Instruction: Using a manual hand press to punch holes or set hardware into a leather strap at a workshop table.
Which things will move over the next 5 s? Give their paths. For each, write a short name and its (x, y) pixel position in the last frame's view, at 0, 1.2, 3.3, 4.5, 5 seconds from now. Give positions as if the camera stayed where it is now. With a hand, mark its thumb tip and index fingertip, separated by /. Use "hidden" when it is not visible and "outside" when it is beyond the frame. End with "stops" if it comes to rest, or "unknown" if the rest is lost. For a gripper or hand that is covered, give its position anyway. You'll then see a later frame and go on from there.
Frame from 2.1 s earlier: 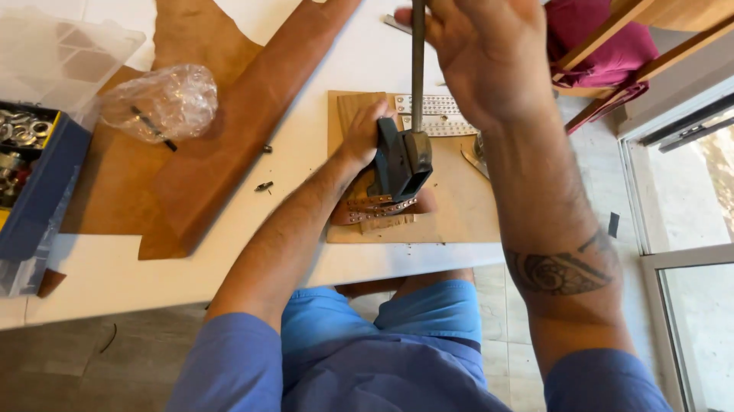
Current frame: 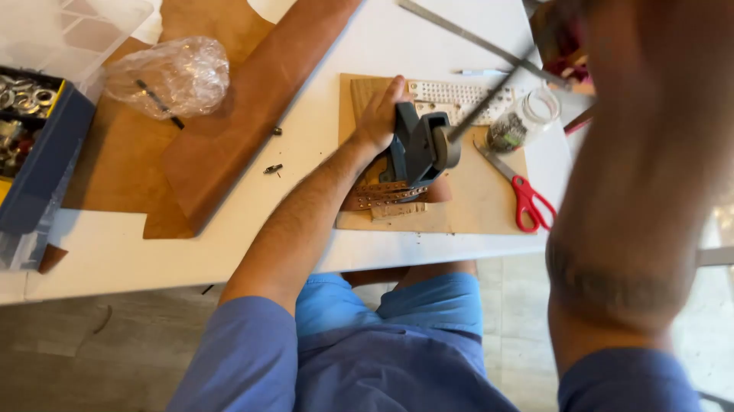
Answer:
blue hand press on wooden base: (413, 147) (412, 140) (407, 142) (431, 144) (418, 132)
brown studded leather strap: (388, 196) (388, 196) (388, 196) (388, 196) (403, 183)
left hand: (401, 76)/(403, 116) (397, 77)/(408, 111) (396, 74)/(405, 117) (402, 78)/(400, 111) (399, 175)/(397, 154)

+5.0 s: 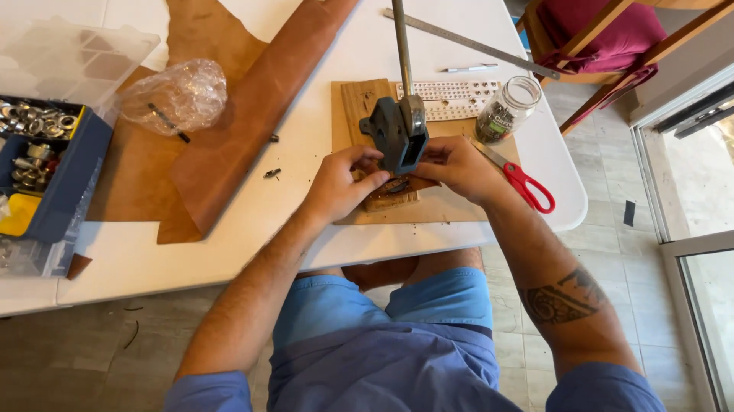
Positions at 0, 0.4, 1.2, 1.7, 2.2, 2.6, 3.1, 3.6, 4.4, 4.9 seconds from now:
brown studded leather strap: (392, 184) (392, 184) (391, 191) (402, 191) (399, 191) (394, 187) (395, 190) (392, 194) (390, 194) (380, 200)
left hand: (384, 175)/(380, 156) (384, 171)/(385, 163) (381, 181)/(385, 170) (394, 175)/(395, 168) (391, 174)/(394, 168) (392, 173)/(394, 166) (393, 172)/(395, 171) (394, 173)/(394, 171) (389, 165)/(392, 165) (356, 83)/(382, 113)
right hand: (403, 170)/(401, 157) (394, 166)/(395, 157) (395, 169)/(398, 160) (399, 166)/(402, 158) (400, 165)/(404, 159) (414, 176)/(418, 150) (411, 190)/(427, 154) (411, 190)/(431, 164) (449, 172)/(465, 144) unknown

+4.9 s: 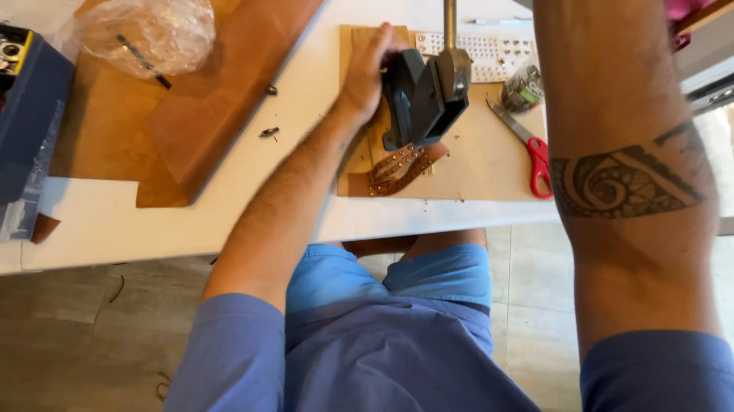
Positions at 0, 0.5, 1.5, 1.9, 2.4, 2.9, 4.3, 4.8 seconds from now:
blue hand press on wooden base: (415, 101) (406, 115) (425, 106) (425, 101) (412, 95) (412, 95) (414, 84) (384, 88)
brown studded leather strap: (399, 171) (399, 171) (399, 171) (399, 171) (409, 163) (452, 202) (464, 170) (464, 170)
left hand: (389, 28)/(413, 69) (403, 39)/(418, 79) (410, 72)/(415, 63) (404, 40)/(415, 82) (399, 183)/(385, 155) (430, 237)/(427, 204) (461, 100)/(437, 29) (430, 139)/(407, 96)

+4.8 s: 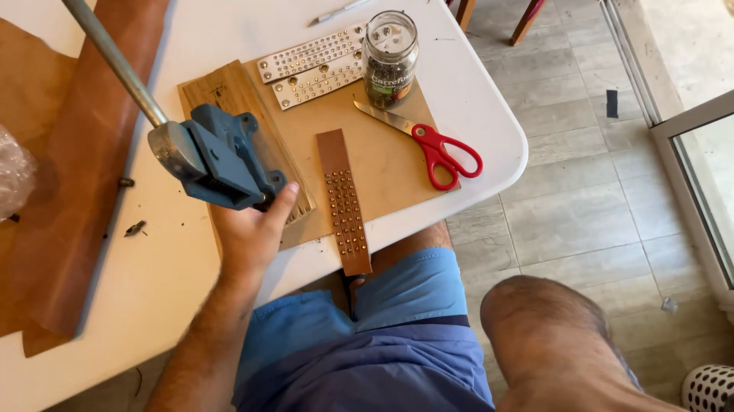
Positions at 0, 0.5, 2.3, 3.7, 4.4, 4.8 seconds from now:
blue hand press on wooden base: (225, 158) (234, 157) outside outside stops
brown studded leather strap: (344, 206) (344, 206) (344, 206) (286, 210) (254, 209) (254, 209)
left hand: (293, 191)/(247, 160) (278, 199)/(258, 185) (211, 8)/outside (221, 213)/(221, 178) (215, 240)/(208, 244) (113, 271)/(117, 273)

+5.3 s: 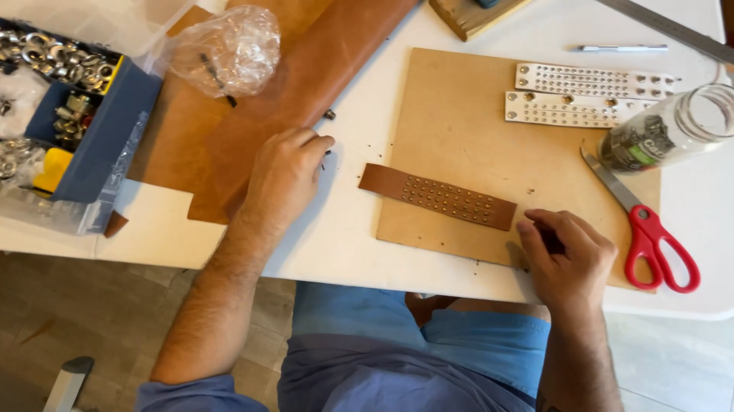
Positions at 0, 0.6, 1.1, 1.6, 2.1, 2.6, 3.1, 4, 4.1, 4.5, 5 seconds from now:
left hand: (315, 157)/(333, 140) outside outside outside outside outside outside outside outside outside outside

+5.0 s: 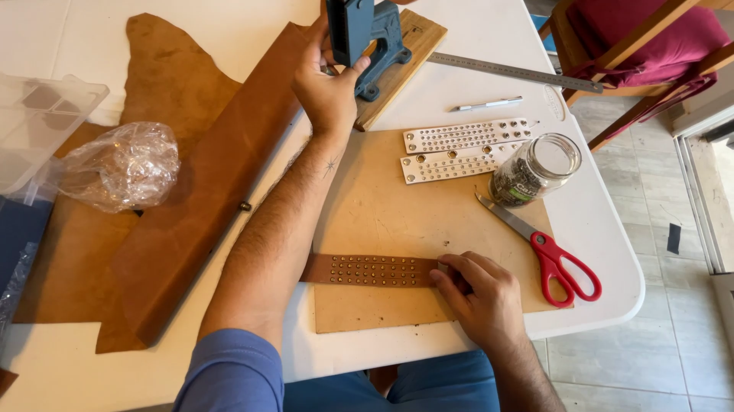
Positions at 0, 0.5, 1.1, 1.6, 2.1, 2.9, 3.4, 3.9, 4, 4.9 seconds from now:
small metal press die: (329, 70) (330, 72) (316, 75) (325, 78) (337, 76) (324, 98) (326, 103) (333, 94) (325, 105) (316, 87)
left hand: (370, 62)/(327, 16) (361, 58)/(350, 38) (342, 69)/(322, 22) (346, 72)/(336, 28) (356, 72)/(346, 27) (344, 89)/(310, 40) (344, 96)/(314, 47) (348, 98)/(321, 44) (340, 96)/(315, 48) (332, 86)/(316, 57)
right hand: (436, 271)/(441, 262) (434, 273)/(440, 265) (435, 271)/(440, 263) (435, 272)/(440, 263) (411, 264)/(420, 244) (371, 91)/(384, 53) (355, 95)/(377, 49) (361, 93)/(381, 53) (367, 91)/(385, 53) (347, 66)/(375, 49)

